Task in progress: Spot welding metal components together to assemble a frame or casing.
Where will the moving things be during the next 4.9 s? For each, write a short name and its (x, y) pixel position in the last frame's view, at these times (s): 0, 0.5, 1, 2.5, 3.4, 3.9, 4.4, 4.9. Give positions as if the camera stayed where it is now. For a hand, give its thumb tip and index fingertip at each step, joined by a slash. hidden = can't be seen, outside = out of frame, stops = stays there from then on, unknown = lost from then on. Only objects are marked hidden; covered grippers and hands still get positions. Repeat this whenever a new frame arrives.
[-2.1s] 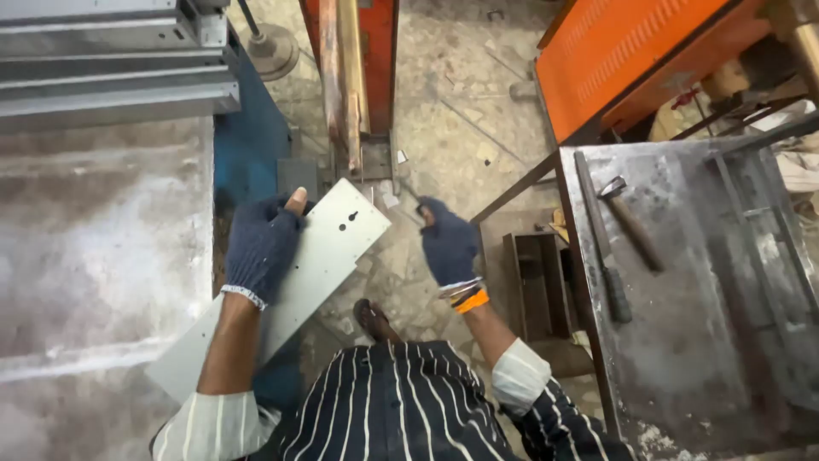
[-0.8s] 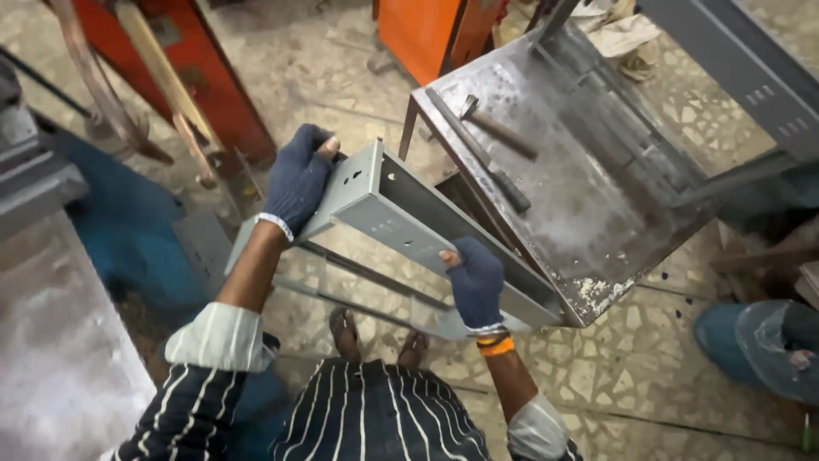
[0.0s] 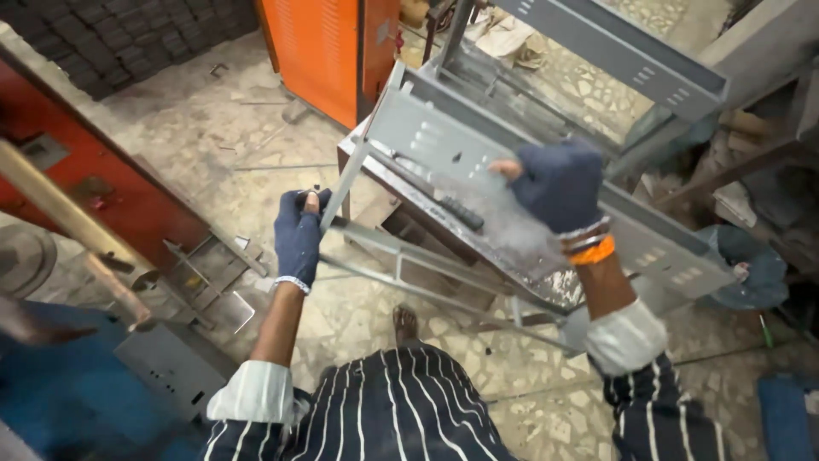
grey sheet-metal casing frame: (499, 218) (538, 105) (551, 97) (556, 100) (557, 90) (547, 100) stops
long flat file with black handle: (429, 192) (429, 192) (429, 192) (429, 192) (429, 192) (429, 192) (393, 181) (273, 249)
small flat metal strip: (307, 192) hidden hidden hidden hidden (400, 211) (305, 276) hidden
left hand: (312, 195)/(314, 196) (382, 176)/(385, 178) (390, 183)/(393, 186) (452, 178)/(451, 187) (429, 194)/(432, 203) (412, 206)/(411, 217) (321, 265)/(326, 263) (65, 406)/(95, 400)
right hand: (487, 165)/(526, 178) (478, 49)/(506, 52) (484, 58)/(506, 49) (493, 144)/(516, 106) (493, 140)/(521, 107) (454, 150)/(466, 118) (424, 215)/(434, 202) (334, 264)/(326, 244)

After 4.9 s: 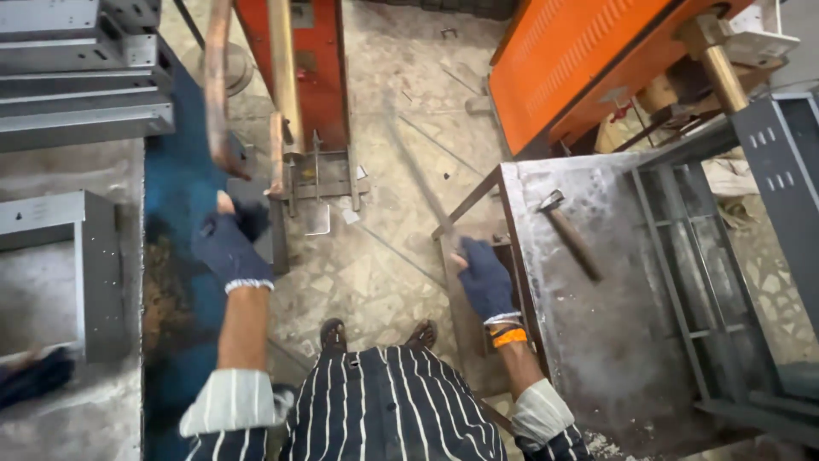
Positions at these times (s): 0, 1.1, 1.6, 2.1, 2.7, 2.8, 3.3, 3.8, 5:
grey sheet-metal casing frame: (58, 275) (58, 275) (58, 275) (58, 275) (58, 275) (58, 275) (58, 275) (58, 275) (200, 274)
long flat file with black handle: (435, 211) (286, 211) (273, 213) (246, 251) (531, 241) (537, 237) stops
small flat metal strip: hidden (163, 223) (135, 226) (261, 241) (362, 252) (373, 253) (309, 247) (119, 236) hidden
left hand: (220, 195)/(234, 207) (190, 185)/(199, 215) (176, 186)/(181, 220) (139, 220)/(139, 245) (390, 255)/(391, 264) (401, 254)/(402, 263) (339, 240)/(341, 249) (116, 256)/(110, 260) (363, 249)/(357, 247)
right hand: (456, 259)/(462, 238) (399, 226)/(384, 197) (393, 235)/(379, 201) (317, 266)/(310, 240) (537, 279)/(548, 273) (545, 276)/(555, 272) (508, 244)/(513, 235) (245, 279)/(229, 258) (356, 215)/(348, 216)

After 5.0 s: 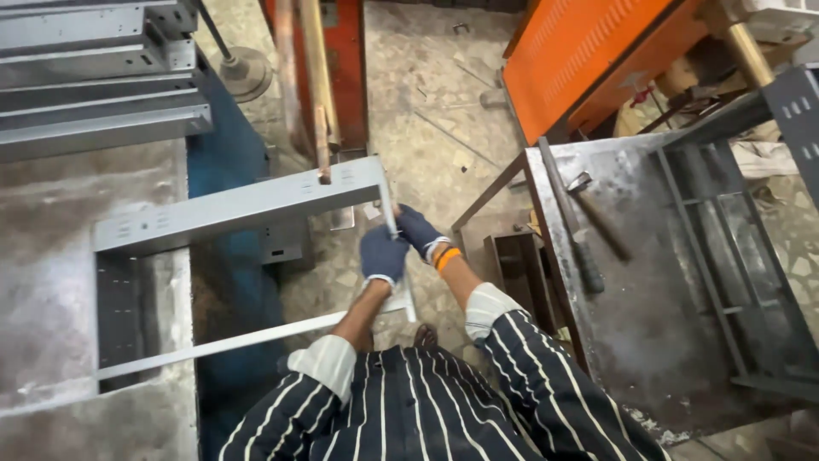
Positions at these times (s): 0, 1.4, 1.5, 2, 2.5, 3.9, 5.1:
grey sheet-metal casing frame: (250, 269) (533, 312) (512, 309) (424, 279) (344, 244) (256, 217) (277, 247)
small flat metal strip: hidden hidden hidden (376, 263) hidden (284, 159) (293, 174)
left hand: (403, 238)/(397, 236) (455, 309)/(451, 289) (433, 305)/(429, 284) (403, 254)/(401, 242) (386, 267)/(389, 265) (305, 197)/(299, 153) (279, 216)/(271, 167)
right hand: (394, 206)/(384, 208) (444, 250)/(424, 231) (424, 243)/(402, 225) (385, 210)/(396, 160) (345, 246)/(357, 163) (343, 236)/(359, 154) (343, 234)/(351, 155)

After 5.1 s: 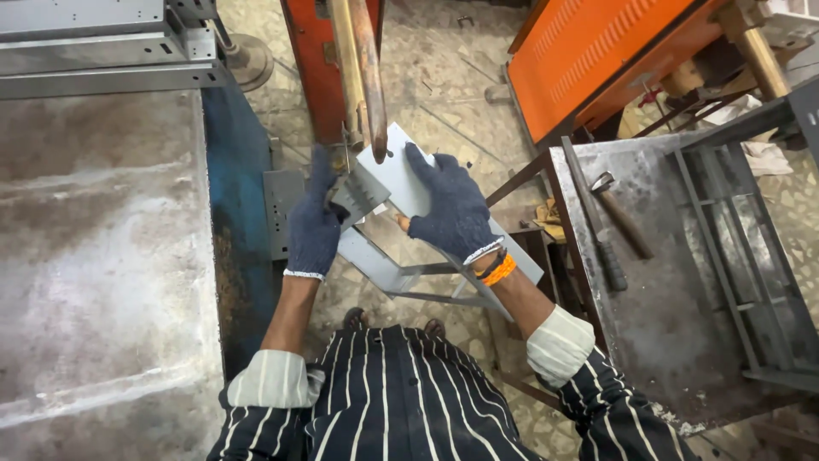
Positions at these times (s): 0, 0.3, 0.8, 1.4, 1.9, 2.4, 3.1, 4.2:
grey sheet-metal casing frame: (422, 228) (423, 225) (425, 220) (425, 220) (427, 217) (431, 223) (433, 226) (441, 232)
left hand: (331, 203)/(327, 154) (344, 182)/(341, 166) (352, 164)/(351, 144) (358, 152)/(360, 144) (398, 199)/(364, 141) (395, 182)/(362, 147) (395, 183)/(361, 155) (398, 185)/(367, 157)

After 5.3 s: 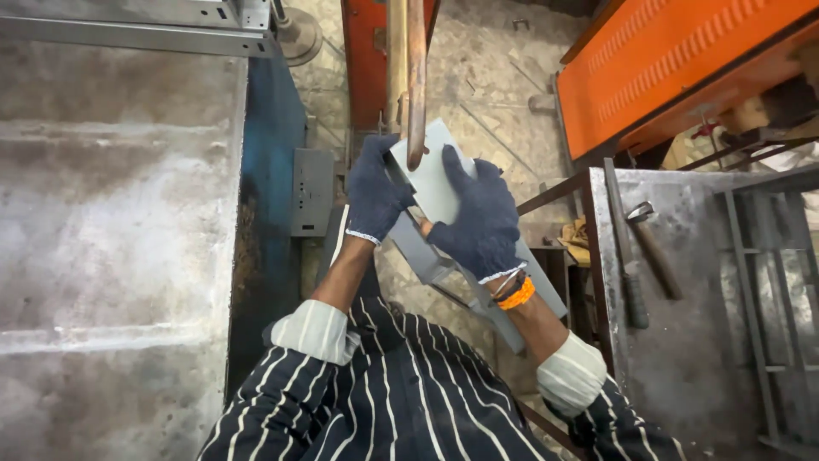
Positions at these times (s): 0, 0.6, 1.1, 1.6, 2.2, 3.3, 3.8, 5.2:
grey sheet-metal casing frame: (458, 237) (453, 230) (463, 231) (472, 233) (480, 236) (500, 209) (486, 220) (486, 303)
left hand: (420, 183)/(396, 143) (417, 172)/(390, 133) (421, 189)/(397, 137) (430, 190)/(395, 145) (429, 193)/(397, 147) (435, 191)/(401, 157) (432, 195)/(400, 149) (401, 246)/(409, 206)
right hand: (423, 224)/(452, 147) (413, 211)/(449, 142) (426, 214)/(453, 143) (429, 221)/(449, 148) (437, 228)/(454, 151) (457, 223)/(455, 151) (443, 224)/(451, 151) (439, 285)/(490, 207)

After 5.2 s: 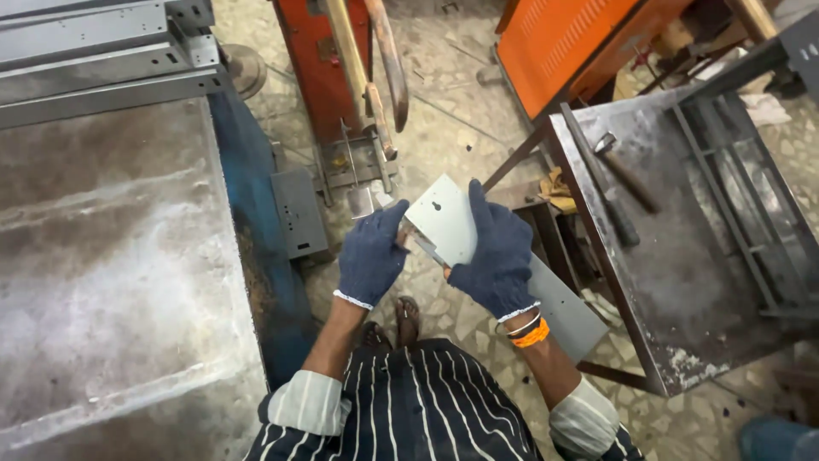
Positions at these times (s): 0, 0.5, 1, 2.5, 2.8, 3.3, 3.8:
grey sheet-metal casing frame: (496, 269) (496, 275) (470, 261) (377, 278) (379, 273) (380, 303) (387, 297)
small flat metal strip: (383, 200) (366, 228) (356, 198) (474, 225) (290, 182) (353, 220) (365, 202)
left hand: (405, 241)/(403, 202) (366, 244)/(370, 248) (350, 215)/(355, 223) (448, 259)/(451, 237) (278, 214)/(290, 217) (343, 240)/(355, 253) (362, 222)/(371, 234)
right hand: (450, 265)/(478, 181) (474, 285)/(523, 192) (582, 303)/(637, 183) (432, 275)/(430, 258) (437, 276)/(449, 258) (462, 274)/(460, 261) (464, 224)/(445, 204)

